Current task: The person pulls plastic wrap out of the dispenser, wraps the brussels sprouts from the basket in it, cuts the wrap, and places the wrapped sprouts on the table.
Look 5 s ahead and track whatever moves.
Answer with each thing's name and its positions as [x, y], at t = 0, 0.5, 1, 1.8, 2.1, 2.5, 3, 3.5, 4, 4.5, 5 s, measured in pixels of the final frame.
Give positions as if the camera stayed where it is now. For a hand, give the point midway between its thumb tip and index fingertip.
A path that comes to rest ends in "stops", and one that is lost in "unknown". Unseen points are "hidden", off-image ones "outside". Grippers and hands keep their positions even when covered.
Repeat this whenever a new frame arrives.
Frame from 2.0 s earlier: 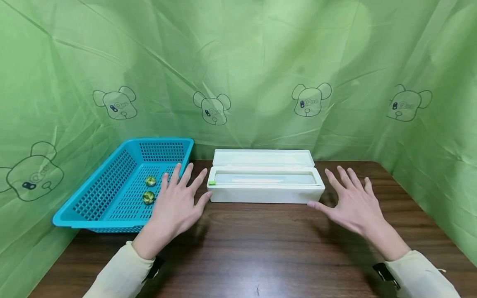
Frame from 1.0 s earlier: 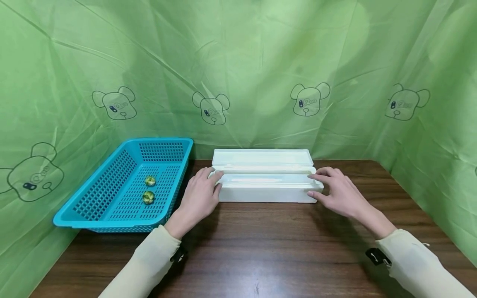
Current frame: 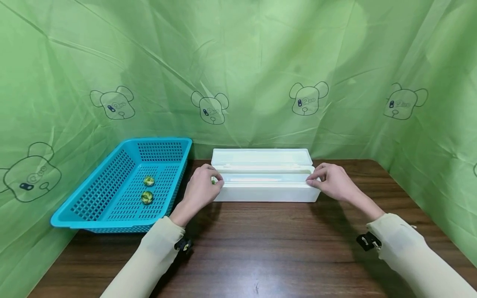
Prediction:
clear plastic wrap: [264, 179] [264, 177] [264, 176] [263, 175] [263, 175] [263, 173] [263, 171] [263, 168] [263, 166] [264, 163] [265, 160]
left hand: [220, 182] [220, 173] [224, 170] [219, 169] [219, 168] [219, 165] [218, 161] [218, 156] [217, 150] [216, 146] [215, 140]
right hand: [307, 183] [307, 174] [304, 175] [302, 171] [303, 171] [303, 169] [305, 164] [307, 160] [310, 154] [312, 148] [315, 143]

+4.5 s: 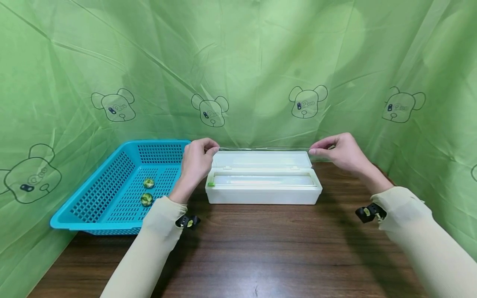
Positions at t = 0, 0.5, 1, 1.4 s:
left hand: [216, 148] [215, 142] [213, 137] [213, 134]
right hand: [311, 151] [314, 145] [317, 140] [320, 136]

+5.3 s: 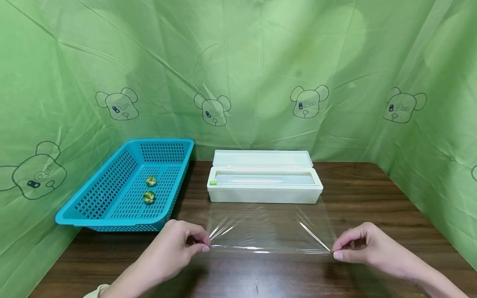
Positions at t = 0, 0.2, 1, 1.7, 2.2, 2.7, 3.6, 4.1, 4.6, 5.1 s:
clear plastic wrap: [268, 221] [267, 222] [266, 225] [266, 229] stops
left hand: [207, 251] [207, 255] [208, 269] [214, 264] [216, 243] [214, 246] [212, 244] [211, 231] [166, 159] [157, 155]
right hand: [337, 257] [334, 262] [323, 272] [319, 267] [315, 248] stops

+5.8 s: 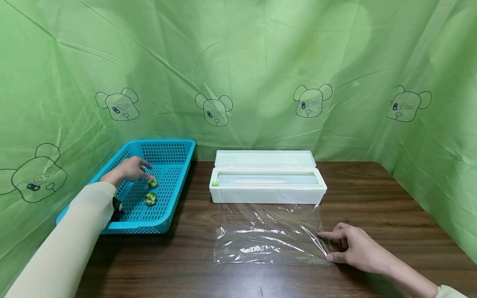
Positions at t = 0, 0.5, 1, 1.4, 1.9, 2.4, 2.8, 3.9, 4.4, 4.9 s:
brussels sprout: [153, 182] [153, 182] [154, 183] [154, 182] [155, 183] [155, 182] [155, 180] [165, 164] [180, 165] [204, 178]
left hand: [149, 173] [147, 182] [150, 182] [151, 183] [153, 183] [152, 182] [151, 179] [160, 163] [175, 164] [201, 177]

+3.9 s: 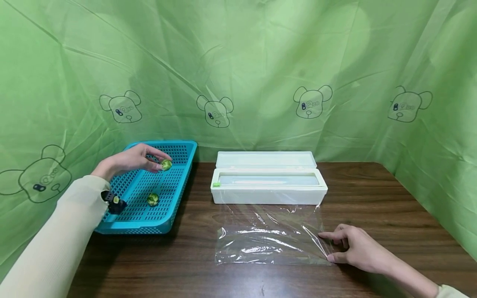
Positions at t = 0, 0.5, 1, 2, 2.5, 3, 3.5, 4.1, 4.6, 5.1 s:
clear plastic wrap: [270, 233] [270, 233] [270, 233] [271, 232] [278, 232] [282, 232] [282, 232] [281, 232] [281, 231] [272, 231]
brussels sprout: [166, 165] [181, 166] [204, 177] [256, 227] [270, 239] [274, 245] stops
left hand: [162, 164] [177, 165] [202, 177] [257, 231] [270, 244] [275, 249] [275, 252] [275, 252] [275, 249] [232, 266]

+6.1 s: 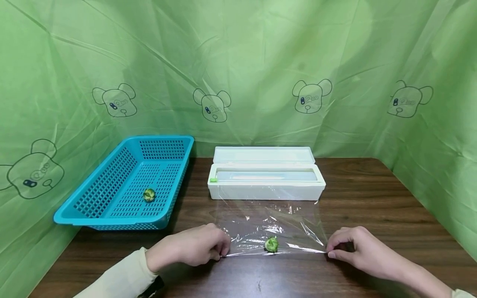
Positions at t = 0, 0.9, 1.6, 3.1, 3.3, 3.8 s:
clear plastic wrap: [271, 226] [269, 222] [269, 221] [269, 214] stops
brussels sprout: [271, 244] [270, 237] [270, 235] stops
left hand: [217, 260] [218, 237] [238, 233] [267, 235] [268, 233] [268, 237]
right hand: [329, 258] [322, 241] [317, 231] [270, 238] stops

